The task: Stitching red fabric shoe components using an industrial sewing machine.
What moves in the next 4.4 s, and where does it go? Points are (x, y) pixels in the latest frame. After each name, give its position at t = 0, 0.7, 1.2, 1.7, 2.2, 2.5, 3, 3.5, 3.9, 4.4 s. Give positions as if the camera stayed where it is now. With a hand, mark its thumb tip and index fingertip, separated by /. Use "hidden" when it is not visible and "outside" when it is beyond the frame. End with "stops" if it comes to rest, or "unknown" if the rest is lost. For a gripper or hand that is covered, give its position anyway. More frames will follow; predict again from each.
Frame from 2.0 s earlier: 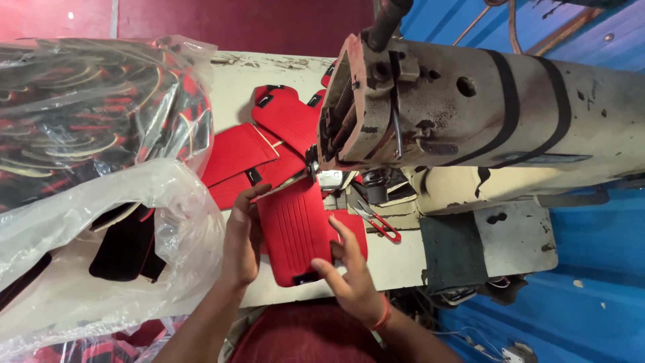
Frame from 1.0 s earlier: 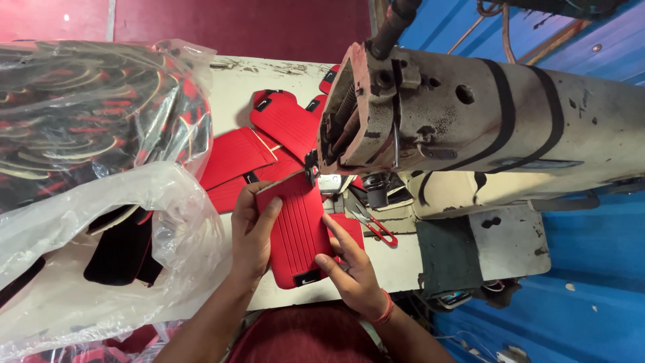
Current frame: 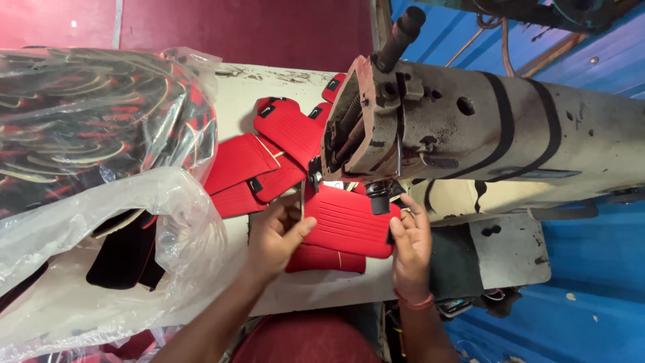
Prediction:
red ribbed fabric shoe strap: (348, 222) (354, 215) (351, 204) (345, 192) (337, 181) (332, 179) (324, 159) (303, 146) (287, 170) (285, 164)
left hand: (311, 221)/(308, 198) (308, 229)/(308, 207) (306, 210)/(304, 188) (301, 188)/(299, 166) (301, 170)/(297, 149) (301, 165)/(299, 148) (309, 165)/(312, 158) (305, 173)/(308, 166) (299, 199)/(300, 189) (299, 192)/(296, 185)
right hand: (393, 221)/(399, 195) (388, 235)/(403, 203) (385, 223)/(402, 192) (385, 206)/(400, 178) (383, 189)/(397, 159) (385, 185)/(395, 164) (381, 190)/(399, 163) (380, 196)/(395, 175) (317, 263)/(319, 245) (313, 261)/(313, 249)

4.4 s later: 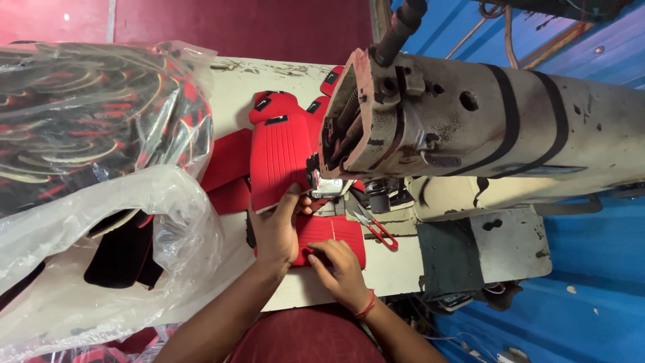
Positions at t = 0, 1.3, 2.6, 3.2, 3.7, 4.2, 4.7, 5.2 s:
red ribbed fabric shoe strap: (281, 161) (263, 203) (259, 163) (256, 162) (256, 163) (245, 203) (355, 222) (351, 224)
left hand: (295, 189)/(293, 182) (289, 225)/(279, 199) (284, 175)/(280, 167) (279, 172)/(268, 160) (219, 173)/(225, 157) (229, 253)/(209, 234) (303, 216)/(297, 200) (305, 213)/(303, 202)
right hand: (311, 259)/(311, 247) (307, 260)/(306, 251) (308, 259)/(307, 252) (309, 259)/(307, 250) (309, 260)/(307, 253) (330, 274)/(327, 262) (389, 243)/(402, 208) (386, 249)/(405, 214)

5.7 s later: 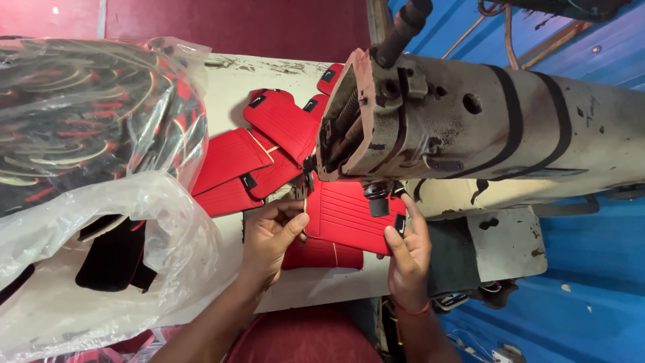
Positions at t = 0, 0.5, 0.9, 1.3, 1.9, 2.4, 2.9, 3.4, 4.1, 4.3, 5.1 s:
red ribbed fabric shoe strap: (355, 216) (351, 204) (348, 196) (339, 186) (328, 175) (283, 154) (272, 160) (278, 168) (261, 201) (264, 205) (266, 193)
left hand: (304, 220)/(303, 207) (303, 202)/(293, 198) (302, 189)/(288, 190) (298, 171)/(285, 174) (295, 162)/(285, 157) (292, 191)/(293, 179) (288, 188)/(286, 180) (256, 179)/(279, 174) (282, 221)/(274, 198) (287, 224)/(277, 203) (292, 206)/(276, 187)
right hand: (389, 231)/(403, 196) (390, 213)/(402, 179) (390, 203)/(399, 172) (389, 190)/(399, 172) (389, 178)/(396, 155) (324, 255)/(327, 230) (306, 258)/(306, 247) (305, 260)/(304, 251) (303, 259)/(302, 250) (304, 260)/(303, 251) (318, 263)/(315, 253)

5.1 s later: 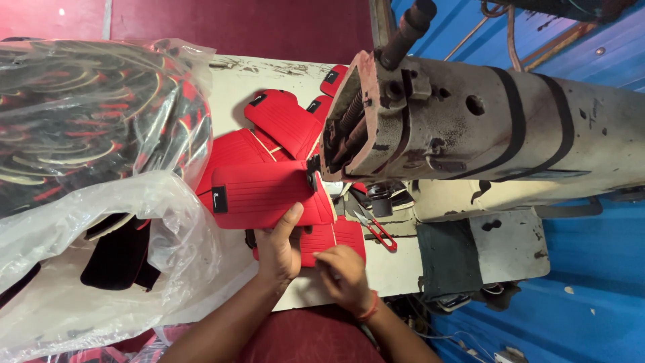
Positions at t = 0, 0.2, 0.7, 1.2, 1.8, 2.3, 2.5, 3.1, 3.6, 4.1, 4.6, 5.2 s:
red ribbed fabric shoe strap: (271, 195) (268, 186) (259, 175) (259, 166) (276, 163) (273, 143) (273, 140) (265, 136) (265, 136) (265, 136) (265, 136) hidden
red ribbed fabric shoe strap: hidden hidden hidden hidden hidden hidden hidden (328, 242) (317, 261) (258, 180) (258, 169) (258, 158)
red shoe strap with black backing: (313, 243) (313, 243) (313, 243) (313, 243) (313, 243) (313, 243) (313, 243) (276, 254) (220, 255) stops
left hand: (297, 208)/(280, 189) (294, 199)/(275, 179) (292, 179)/(287, 172) (292, 172)/(294, 168) (302, 176)/(303, 165) (281, 151)/(279, 147) (274, 158)/(272, 173) (344, 304)/(338, 280) (346, 295)/(349, 256) (277, 188)/(278, 179) (295, 184)/(293, 174) (292, 169)/(293, 169)
right hand: (322, 265)/(319, 254) (427, 237)/(437, 233) (524, 203)/(554, 197) (544, 213)/(565, 199) outside (594, 201)/(629, 202) (366, 261)/(373, 214) (351, 274)/(352, 212) (344, 288)/(352, 227) (322, 273)/(331, 227) (353, 243)/(366, 216) (371, 228)/(378, 213)

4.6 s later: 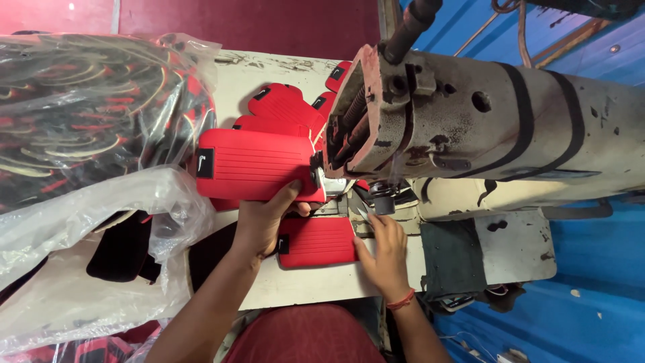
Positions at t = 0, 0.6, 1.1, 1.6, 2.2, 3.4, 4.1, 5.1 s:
red ribbed fabric shoe strap: (269, 125) hidden hidden hidden (298, 123) (280, 107) stops
red ribbed fabric shoe strap: (258, 166) (258, 156) (262, 154) (256, 136) (267, 159) (251, 167) (272, 220) (292, 231)
red-handled thread snips: (367, 216) (374, 218) (396, 199) (390, 200) (383, 202) (376, 221) stops
left hand: (295, 183)/(294, 172) (293, 168)/(294, 167) (305, 180)/(308, 166) (315, 162)/(305, 148) (295, 187)/(292, 161) (232, 201)/(187, 164) (264, 187)/(268, 167) (273, 209)/(263, 194)
right hand: (354, 242)/(368, 216) (372, 228)/(380, 213) (390, 219)/(388, 206) (385, 179)/(385, 173) (377, 222)/(379, 207) (368, 233)/(375, 218) (284, 265)/(279, 231) (322, 259)/(325, 221)

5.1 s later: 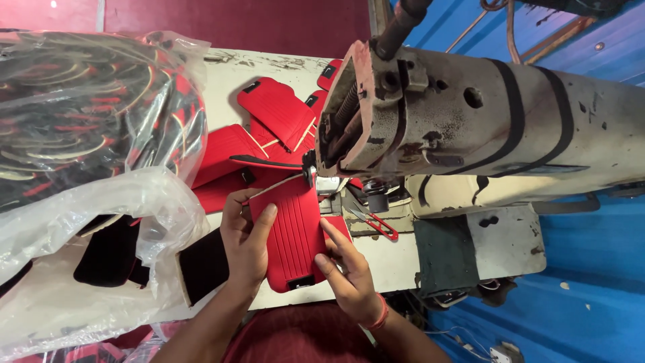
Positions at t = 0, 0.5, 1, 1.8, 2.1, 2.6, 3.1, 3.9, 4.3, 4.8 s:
red ribbed fabric shoe strap: (289, 232) (296, 228) (350, 205) (355, 201) (348, 193) (339, 181) (328, 166) (320, 163) (281, 157) (273, 154)
left hand: (270, 210)/(260, 195) (267, 199)/(261, 194) (313, 211)/(309, 187) (310, 200)/(307, 177) (304, 184)/(305, 165) (300, 163)/(296, 143) (295, 150)/(293, 132) (287, 172)/(288, 169) (298, 188)/(298, 179) (295, 184)/(293, 179)
right hand: (320, 260)/(323, 221) (325, 251)/(327, 213) (389, 216)/(403, 181) (391, 209)/(408, 176) (393, 197)/(409, 169) (395, 183)/(405, 189) (390, 166)/(381, 167) (389, 168)/(389, 174) (364, 210)/(373, 191) (330, 250)/(333, 238)

